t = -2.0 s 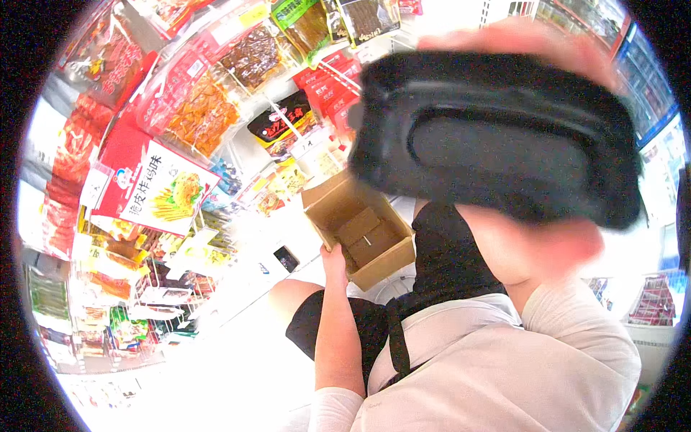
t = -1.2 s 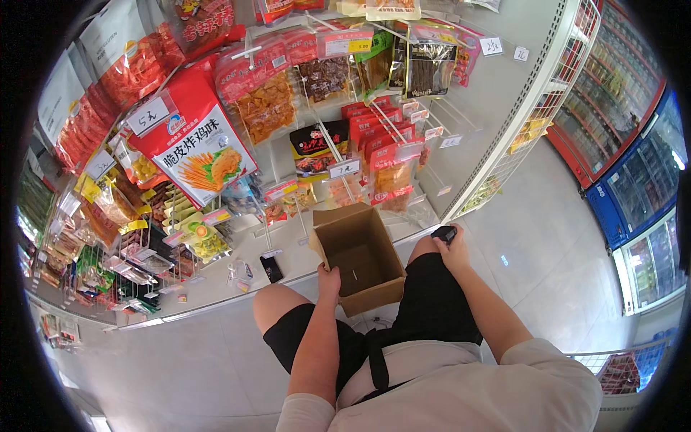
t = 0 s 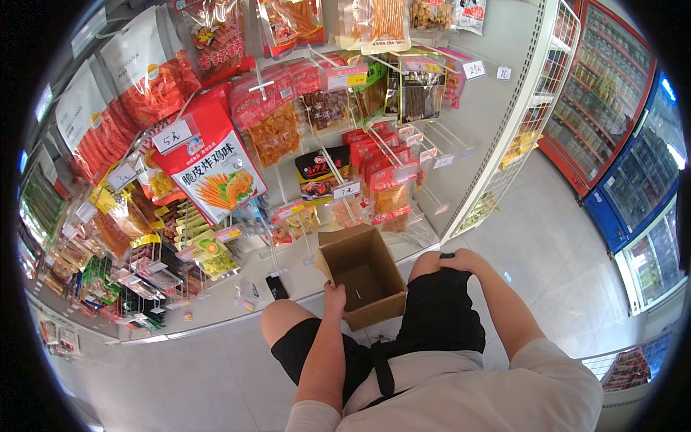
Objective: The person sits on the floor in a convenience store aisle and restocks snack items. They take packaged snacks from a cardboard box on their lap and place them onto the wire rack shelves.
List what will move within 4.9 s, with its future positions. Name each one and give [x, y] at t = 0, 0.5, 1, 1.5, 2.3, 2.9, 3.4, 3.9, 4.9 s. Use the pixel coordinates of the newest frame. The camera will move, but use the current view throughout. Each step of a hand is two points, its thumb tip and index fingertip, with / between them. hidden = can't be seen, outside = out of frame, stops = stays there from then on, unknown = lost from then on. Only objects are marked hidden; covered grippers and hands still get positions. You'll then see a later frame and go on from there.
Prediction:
black plastic lens cover: [447, 256] [443, 251] [457, 266] [471, 281] stops
red and clear tofu snack packet: [392, 194] [392, 194] [392, 194] [392, 194] [392, 194] [402, 192] [427, 216] [367, 251] [390, 264]
left hand: [340, 285]/[329, 282] [342, 287]/[330, 282] [351, 287]/[346, 282] [346, 286]/[335, 280] [343, 290]/[327, 278] [383, 192]/[375, 197] [388, 218]/[389, 216] [337, 258]/[339, 253] [362, 211]/[356, 200]
right hand: [439, 263]/[456, 263] [437, 254]/[447, 249] [428, 280]/[434, 263] [398, 303]/[417, 296] [376, 315]/[369, 321] [375, 310]/[367, 321] stops

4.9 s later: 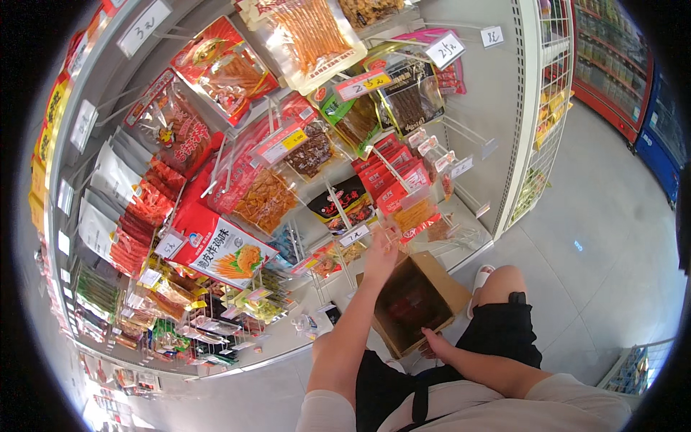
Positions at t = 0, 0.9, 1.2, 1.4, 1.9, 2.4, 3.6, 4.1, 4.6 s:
red and clear tofu snack packet: [410, 207] [432, 227] [452, 254] [403, 281] [414, 307] [422, 300] [427, 310] hidden hidden
red and clear tofu snack packet: hidden hidden [413, 198] [413, 198] [413, 198] [413, 198] [450, 239] [401, 299] [402, 300]
left hand: [392, 239]/[384, 228] [418, 228]/[423, 229] [415, 255]/[420, 256] [369, 290]/[373, 289] [395, 302]/[398, 301] [406, 290]/[394, 279] [414, 238]/[418, 238] [363, 301]/[365, 299] [389, 307]/[363, 297]

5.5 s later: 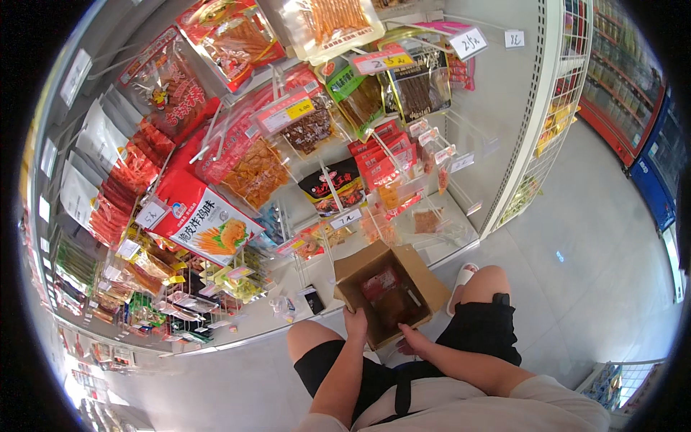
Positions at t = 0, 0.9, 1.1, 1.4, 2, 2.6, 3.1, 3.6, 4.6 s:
red and clear tofu snack packet: [394, 181] [394, 181] [392, 183] [387, 187] [411, 250] [397, 295] [385, 293] stops
left hand: [360, 306]/[350, 301] [364, 296]/[345, 287] [364, 294]/[346, 286] [363, 288]/[349, 284] [366, 282]/[352, 278] [369, 281]/[356, 277] [367, 284]/[353, 280] [367, 284]/[352, 281] [377, 291]/[366, 284]
right hand: [399, 322]/[397, 334] [413, 191]/[421, 187] [402, 189]/[412, 184] [409, 199]/[412, 198] [450, 245]/[452, 247] [409, 296]/[417, 283] [423, 216]/[426, 207] [404, 177]/[425, 164] [419, 190]/[423, 182]

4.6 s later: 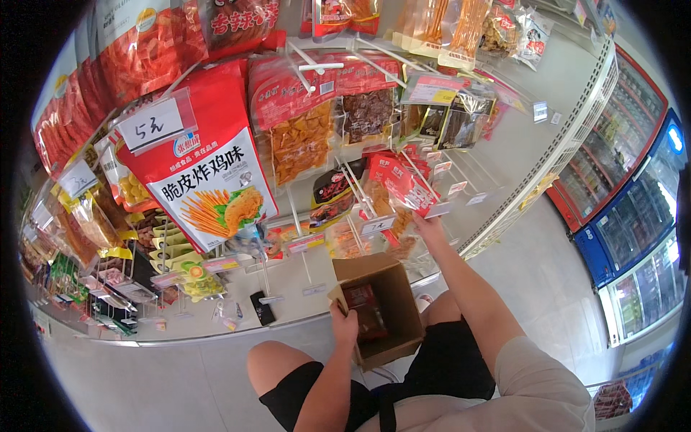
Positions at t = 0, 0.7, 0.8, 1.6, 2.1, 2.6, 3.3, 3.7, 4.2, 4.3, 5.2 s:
red and clear tofu snack packet: [399, 200] [413, 283] [395, 295] [367, 311] [367, 311] [367, 311] hidden hidden hidden hidden hidden
red and clear tofu snack packet: hidden [391, 187] [391, 187] [391, 187] [396, 188] [414, 221] [382, 305] [370, 314] stops
red and clear tofu snack packet: hidden hidden hidden hidden hidden [388, 185] [388, 185] [388, 185] [388, 185] [385, 186] [422, 236]
right hand: [413, 214]/[415, 207] [438, 262]/[434, 262] [414, 280]/[412, 278] [407, 255]/[409, 243] [408, 187]/[416, 179] [432, 226]/[431, 221] [397, 293]/[400, 293] [386, 319]/[392, 301] [413, 222]/[418, 212] [401, 209]/[412, 192] [445, 235]/[441, 235]

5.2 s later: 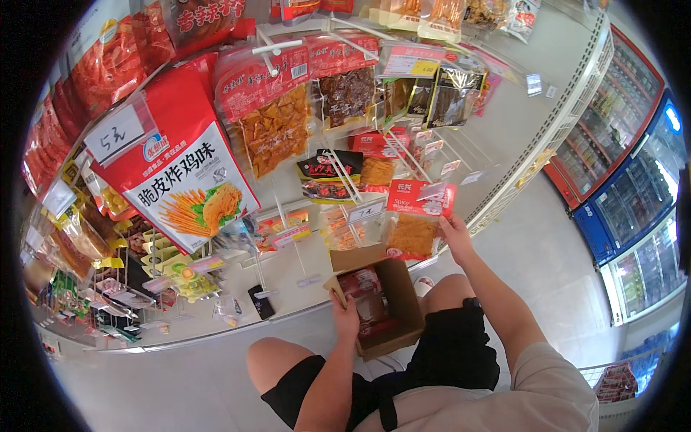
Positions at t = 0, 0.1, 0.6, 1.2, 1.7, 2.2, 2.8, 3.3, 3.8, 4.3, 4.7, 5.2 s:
red and clear tofu snack packet: [416, 220] [420, 236] [373, 301] [369, 301] [369, 301] [369, 301] [369, 301] [369, 301] hidden hidden hidden hidden
red and clear tofu snack packet: [378, 162] [378, 162] [378, 162] [378, 162] [375, 166] [400, 189] [418, 227] [410, 285] [410, 292] [380, 297] [378, 298] [377, 308]
right hand: [440, 218]/[436, 218] [445, 223]/[442, 227] [385, 287]/[387, 287] [391, 233]/[390, 224] [396, 150]/[397, 146] [422, 181]/[422, 176] [445, 209]/[443, 214] [437, 265]/[430, 260] [442, 266]/[435, 259] [398, 283]/[396, 278] [390, 288]/[385, 285] [393, 288]/[393, 286]

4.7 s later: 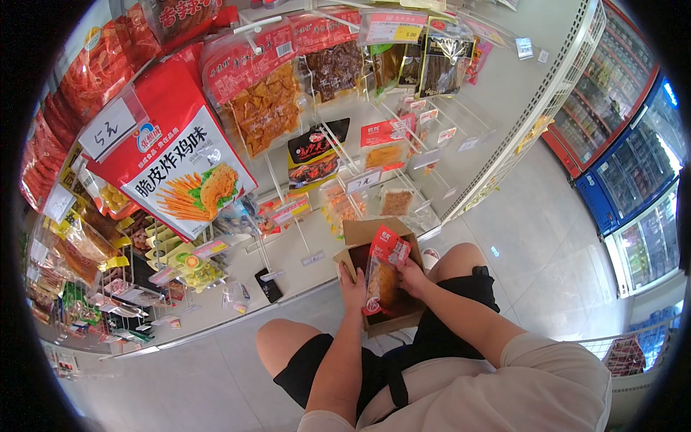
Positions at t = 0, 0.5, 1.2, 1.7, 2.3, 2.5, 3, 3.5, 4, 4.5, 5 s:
red and clear tofu snack packet: [383, 146] [383, 146] [383, 146] [383, 146] [383, 145] [380, 145] [415, 192] [411, 265] [425, 265] [428, 247] [407, 268]
left hand: [359, 268]/[339, 260] [360, 268]/[340, 261] [360, 267]/[341, 259] [361, 269]/[341, 260] [363, 268]/[344, 259] [360, 270]/[341, 261] [362, 268]/[343, 258] [349, 265]/[337, 259] [355, 267]/[338, 262] [368, 317]/[345, 317] [370, 313]/[358, 312]
right hand: [396, 260]/[391, 258] [400, 260]/[399, 259] [413, 248]/[412, 247] [391, 251]/[389, 235] [396, 150]/[403, 138] [397, 154]/[398, 150] [442, 185]/[436, 185] [414, 258]/[410, 259] [405, 252]/[406, 251] [397, 241]/[397, 244] [393, 253]/[399, 247]

